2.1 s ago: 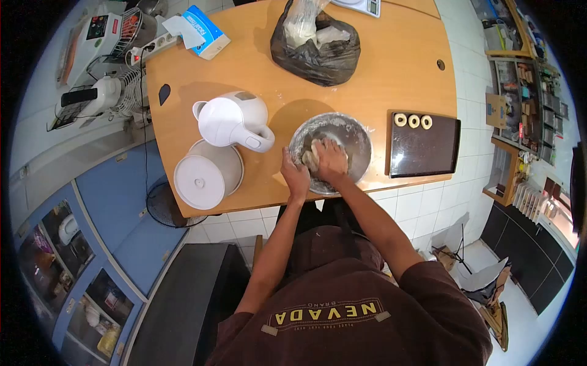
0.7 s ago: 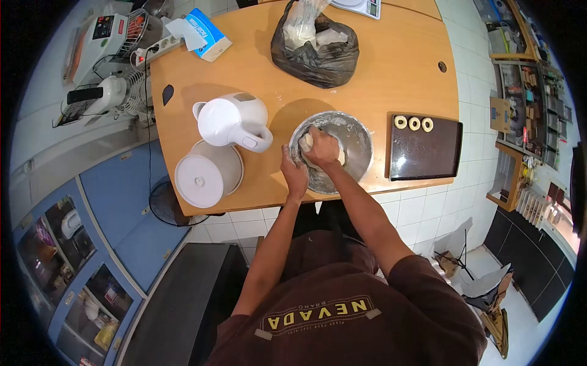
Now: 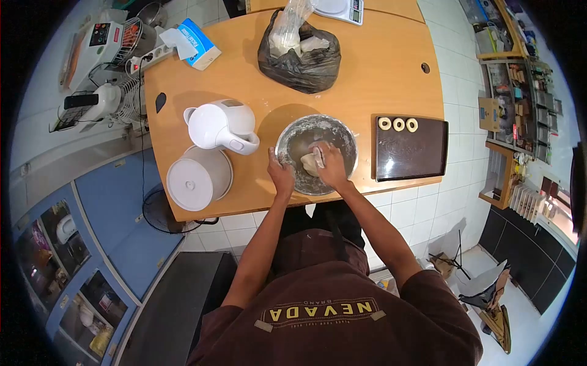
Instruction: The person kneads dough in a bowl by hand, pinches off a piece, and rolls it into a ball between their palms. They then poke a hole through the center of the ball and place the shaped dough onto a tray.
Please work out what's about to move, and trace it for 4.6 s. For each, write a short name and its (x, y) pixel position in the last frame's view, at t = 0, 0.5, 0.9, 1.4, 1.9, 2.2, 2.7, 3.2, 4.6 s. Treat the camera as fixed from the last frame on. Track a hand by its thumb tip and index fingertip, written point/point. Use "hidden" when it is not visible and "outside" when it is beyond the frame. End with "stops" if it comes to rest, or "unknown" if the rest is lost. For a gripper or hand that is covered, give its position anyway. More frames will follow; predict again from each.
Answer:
large lump of dough: (311, 163) (302, 154) (306, 150) (301, 165) (296, 154) (307, 147) (307, 153) (304, 147) (308, 161)
right hand: (315, 156)/(312, 147) (298, 153)/(304, 140) (307, 143)/(313, 136) (296, 162)/(300, 153) (300, 135)/(306, 144) (316, 131)/(322, 134) (306, 152)/(309, 133) (317, 160)/(305, 137) (309, 172)/(315, 147)

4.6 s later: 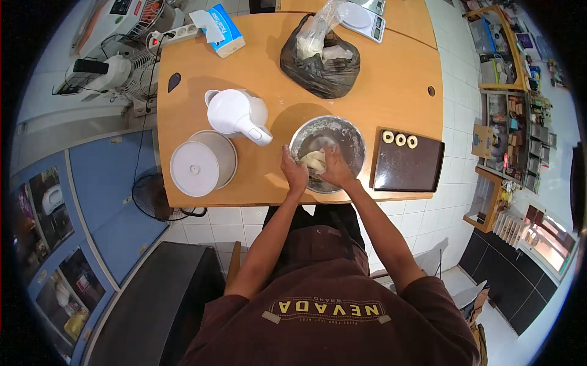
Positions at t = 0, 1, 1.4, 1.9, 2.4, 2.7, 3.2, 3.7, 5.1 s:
large lump of dough: (315, 162) (315, 154) (311, 151) (312, 148) (315, 157) (324, 157) (320, 159) (318, 153) (318, 145)
right hand: (314, 173)/(323, 150) (320, 147)/(328, 139) (314, 150)/(320, 140) (318, 136)/(324, 134) (321, 170)/(330, 146) (327, 167)/(334, 145) (327, 181)/(318, 164) (314, 171)/(320, 149) (318, 128)/(324, 126)

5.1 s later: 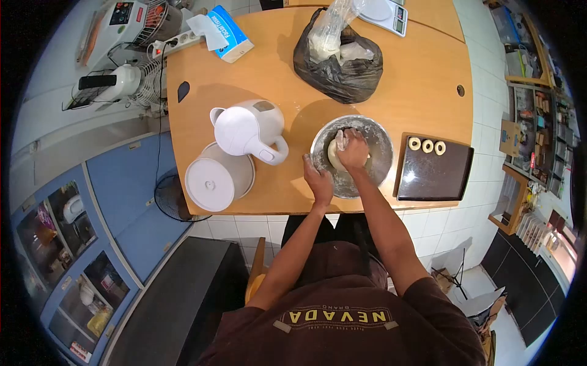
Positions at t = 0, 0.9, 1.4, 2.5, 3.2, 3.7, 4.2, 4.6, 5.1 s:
large lump of dough: (338, 155) (346, 158) (349, 164) (356, 183) (368, 192) (363, 175) (352, 169) stops
left hand: (319, 169)/(306, 153) (318, 164)/(304, 148) (322, 160)/(309, 142) (364, 199)/(361, 175) (380, 210)/(378, 179) (369, 188)/(368, 166) (350, 186)/(353, 156) (345, 178)/(354, 156) (346, 172)/(354, 153)
right hand: (338, 136)/(345, 133) (352, 171)/(356, 145) (352, 170)/(359, 153) (384, 210)/(398, 184) (386, 200)/(392, 184) (374, 190)/(384, 174) (367, 187)/(366, 167) (359, 184)/(360, 172) (364, 184)/(363, 179)

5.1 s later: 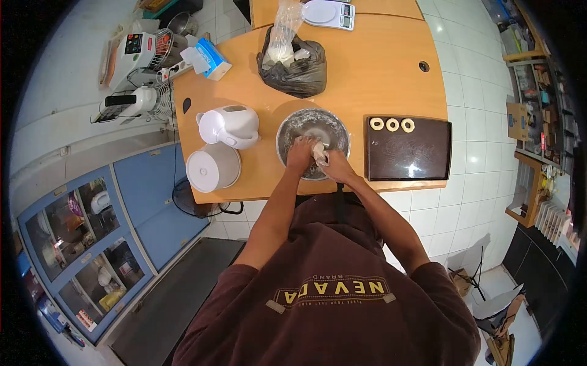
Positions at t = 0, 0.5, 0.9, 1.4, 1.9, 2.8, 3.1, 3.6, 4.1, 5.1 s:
small piece of dough: hidden (327, 147) (327, 149) (337, 153) (321, 185) (279, 266) (283, 276) hidden hidden (410, 247)
left hand: (313, 156)/(318, 139) (319, 159)/(312, 134) (315, 161)/(310, 138) (317, 164)/(310, 135) (293, 156)/(333, 147) (251, 256)/(268, 232) (256, 269)/(277, 247) (250, 289)/(254, 266) (235, 281)/(254, 257) (372, 241)/(405, 175)
right hand: (320, 162)/(322, 159) (326, 155)/(329, 144) (323, 157)/(325, 143) (329, 167)/(332, 149) (329, 193)/(321, 178) (286, 281)/(277, 269) (293, 286)/(288, 275) (277, 296)/(267, 288) (290, 297)/(276, 291) (414, 260)/(413, 243)

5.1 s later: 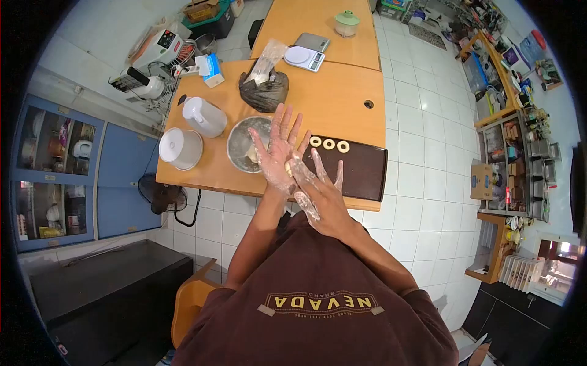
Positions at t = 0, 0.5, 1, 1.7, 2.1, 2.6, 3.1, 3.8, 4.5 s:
small piece of dough: (290, 169) (339, 163) hidden hidden hidden hidden hidden (284, 110) (309, 136)
left hand: (247, 131)/(284, 106) (313, 134)/(333, 116) (361, 147)/(374, 123) (337, 125)/(360, 88) (259, 80)/(299, 56) (232, 93)/(287, 57) (248, 109)/(294, 69) (243, 77)/(297, 55) (299, 89)/(343, 93)
right hand: (299, 195)/(294, 168) (356, 159)/(352, 123) (387, 171)/(388, 129) (409, 150)/(385, 95) (326, 135)/(330, 85) (292, 111)/(313, 65) (275, 93)/(317, 61) (296, 101)/(315, 66) (308, 150)/(316, 128)

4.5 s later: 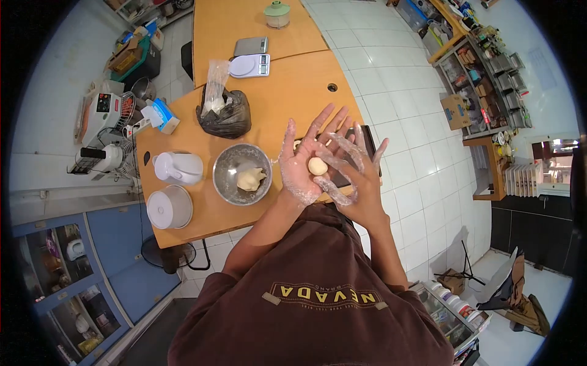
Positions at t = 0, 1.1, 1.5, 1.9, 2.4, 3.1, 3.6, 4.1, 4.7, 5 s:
left hand: (288, 120)/(333, 106) (311, 163)/(313, 155) (316, 166)/(316, 149) (315, 166)/(317, 151) (315, 166)/(317, 152) (304, 162)/(310, 154) (308, 164)/(314, 151) (310, 167)/(312, 152) (312, 172)/(312, 153) (306, 173)/(307, 156)
right hand: (322, 180)/(322, 155) (328, 175)/(330, 164) (331, 175)/(336, 159) (332, 172)/(336, 156) (325, 172)/(332, 156) (327, 175)/(323, 161) (325, 172)/(327, 159) (326, 171)/(328, 158) (325, 171)/(326, 161) (324, 172)/(323, 161)

